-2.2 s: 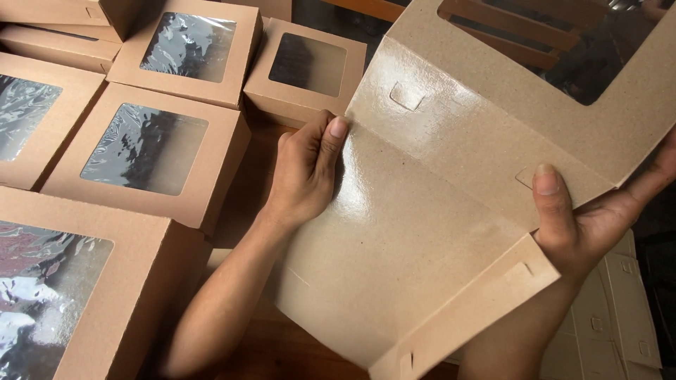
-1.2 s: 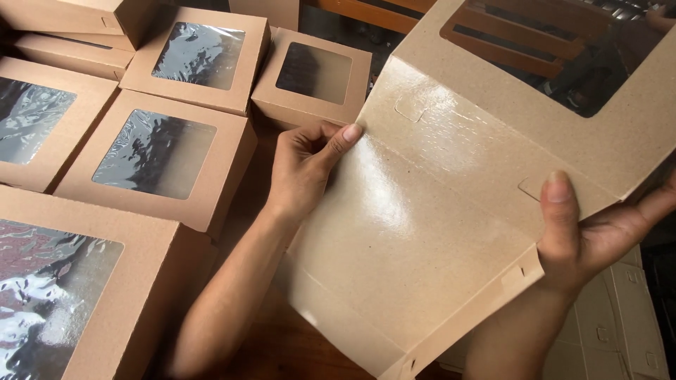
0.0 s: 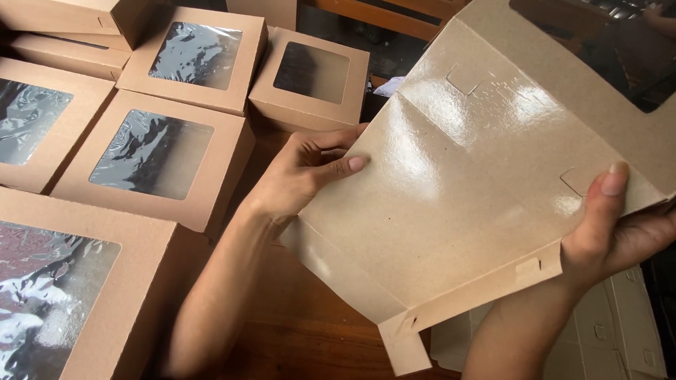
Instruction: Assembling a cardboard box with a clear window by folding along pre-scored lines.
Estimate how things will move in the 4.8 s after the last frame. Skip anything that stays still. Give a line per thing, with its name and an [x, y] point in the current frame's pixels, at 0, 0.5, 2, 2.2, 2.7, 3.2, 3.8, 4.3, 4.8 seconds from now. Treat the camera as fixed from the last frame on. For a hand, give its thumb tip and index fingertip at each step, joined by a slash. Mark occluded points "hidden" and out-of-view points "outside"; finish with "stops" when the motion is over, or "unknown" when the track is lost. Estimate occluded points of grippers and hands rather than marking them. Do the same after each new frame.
unfolded cardboard box with clear window: [470, 158] [471, 164] [425, 257] [429, 249] [432, 265] [417, 257] [414, 258] [446, 243] [449, 243]
left hand: [368, 159]/[386, 142] [362, 149]/[358, 169] [399, 204]/[355, 198] [381, 183]/[354, 188] [407, 187]/[378, 196] [383, 179]/[384, 196] [374, 179]/[382, 196] [401, 202]/[392, 195] [383, 165]/[370, 133]
right hand: [615, 168]/[674, 144] [610, 161]/outside [419, 189]/[428, 204] [431, 182]/[441, 198] [427, 179]/[439, 212] [419, 190]/[421, 195] [423, 187]/[419, 196] [471, 172]/[472, 180] [466, 178]/[465, 184]

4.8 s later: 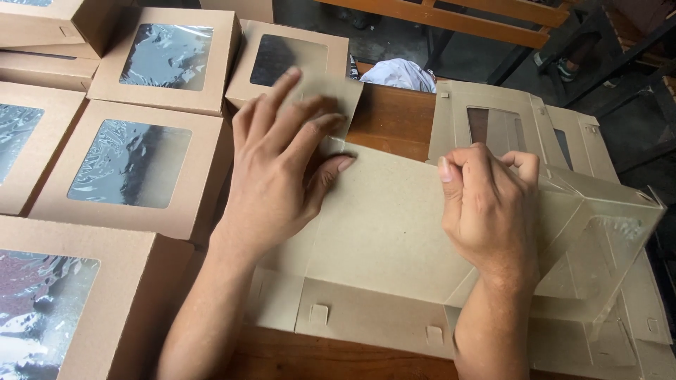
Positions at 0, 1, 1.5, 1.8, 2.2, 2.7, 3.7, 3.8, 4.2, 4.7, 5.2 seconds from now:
unfolded cardboard box with clear window: [433, 232] [418, 258] [401, 271] [401, 273] [402, 271] [412, 250] [401, 252] [400, 252] [401, 256] [398, 260] [398, 266]
left hand: [356, 157]/[341, 124] [354, 166]/[342, 185] [338, 181]/[359, 194] [363, 175]/[354, 194] [347, 175]/[364, 179] [342, 154]/[337, 169] [359, 163]/[338, 177] [358, 162]/[334, 178] [357, 163]/[335, 179] [353, 166]/[345, 177] [376, 179]/[355, 196]
right hand: [447, 163]/[448, 168] [391, 189]/[393, 177] [396, 180]/[393, 197] [395, 182]/[393, 191] [394, 178]/[400, 202] [418, 167]/[421, 184] [401, 174]/[409, 191] [401, 174]/[406, 187] [403, 174]/[403, 180] [403, 176]/[409, 197] [406, 185]/[403, 187]

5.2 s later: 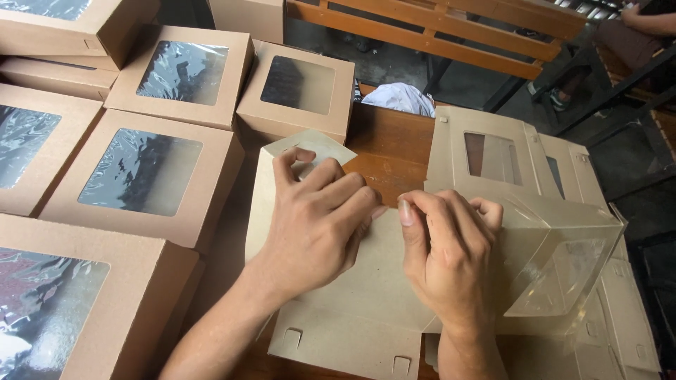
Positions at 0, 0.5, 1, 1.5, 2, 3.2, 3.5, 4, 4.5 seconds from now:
unfolded cardboard box with clear window: [399, 280] [392, 282] [394, 281] [396, 275] [398, 275] [389, 253] [395, 256] [404, 261] [405, 253]
left hand: [382, 198]/[361, 212] [360, 205]/[367, 219] [354, 206]/[361, 220] [375, 196]/[349, 212] [380, 203]/[361, 213] [361, 199]/[367, 213] [357, 197]/[363, 207] [384, 197]/[363, 212] [374, 192]/[354, 203]
right hand: [409, 204]/[405, 205] [405, 206]/[405, 224] [399, 211]/[400, 225] [405, 202]/[409, 221] [411, 205]/[410, 216] [401, 200]/[402, 214] [406, 202]/[408, 211] [422, 197]/[426, 218] [413, 198]/[418, 214]

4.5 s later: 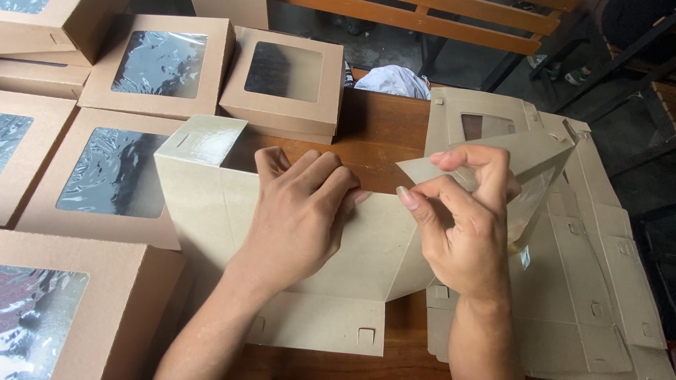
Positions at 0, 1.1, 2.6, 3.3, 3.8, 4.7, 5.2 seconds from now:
unfolded cardboard box with clear window: [399, 248] [408, 248] [397, 236] [404, 242] [398, 249] [390, 260] [403, 256]
left hand: [364, 183]/[343, 197] [362, 184]/[337, 195] [333, 167]/[305, 186] [341, 160]/[319, 175] [348, 170]/[325, 186] [363, 184]/[353, 195] [360, 179]/[349, 187]
right hand: [407, 188]/[413, 205] [404, 194]/[413, 208] [407, 171]/[404, 177] [415, 167]/[415, 185] [394, 174]/[399, 193] [387, 184]/[390, 205] [401, 183]/[406, 192]

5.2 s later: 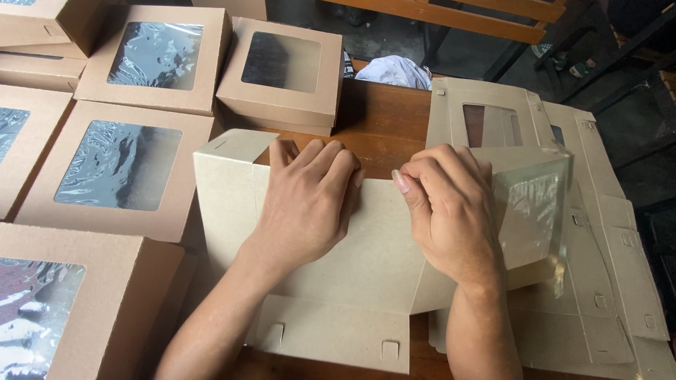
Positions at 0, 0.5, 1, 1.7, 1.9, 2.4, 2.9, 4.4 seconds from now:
unfolded cardboard box with clear window: [401, 248] [395, 244] [400, 244] [403, 243] [416, 239] [408, 244] [403, 253] [405, 251]
left hand: [357, 170]/[346, 179] [365, 171]/[347, 184] [363, 174]/[344, 183] [364, 172]/[343, 179] [354, 172]/[337, 181] [353, 181]/[323, 193] [367, 190]/[335, 198] [367, 186]/[338, 177]
right hand: [399, 174]/[404, 183] [396, 178]/[395, 182] [402, 173]/[405, 181] [410, 171]/[413, 179] [420, 168]/[428, 177] [401, 171]/[402, 186] [385, 178]/[397, 198] [386, 174]/[401, 191]

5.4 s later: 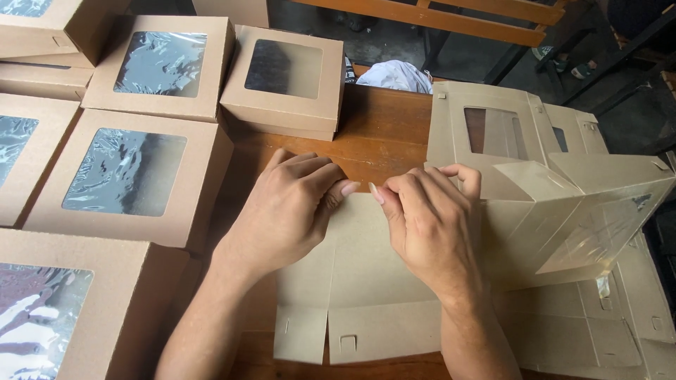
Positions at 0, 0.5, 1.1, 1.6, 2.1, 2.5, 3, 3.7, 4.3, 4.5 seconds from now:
unfolded cardboard box with clear window: [407, 266] [406, 274] [395, 264] [414, 247] [404, 255] [396, 262] [390, 257] [392, 253] [392, 248] [387, 248]
left hand: [353, 184]/[324, 202] [356, 176]/[326, 197] [358, 170]/[335, 197] [352, 169]/[323, 188] [368, 176]/[339, 195] [369, 184]/[349, 201] [347, 187]/[359, 194] [367, 183]/[355, 187] [363, 184]/[348, 185] [361, 180]/[346, 188]
right hand: [379, 181]/[392, 201] [371, 187]/[381, 198] [380, 184]/[387, 191] [409, 176]/[415, 200] [397, 174]/[405, 201] [387, 180]/[393, 204] [385, 183]/[389, 194] [389, 182]/[394, 200] [395, 175]/[394, 196] [387, 178]/[388, 196]

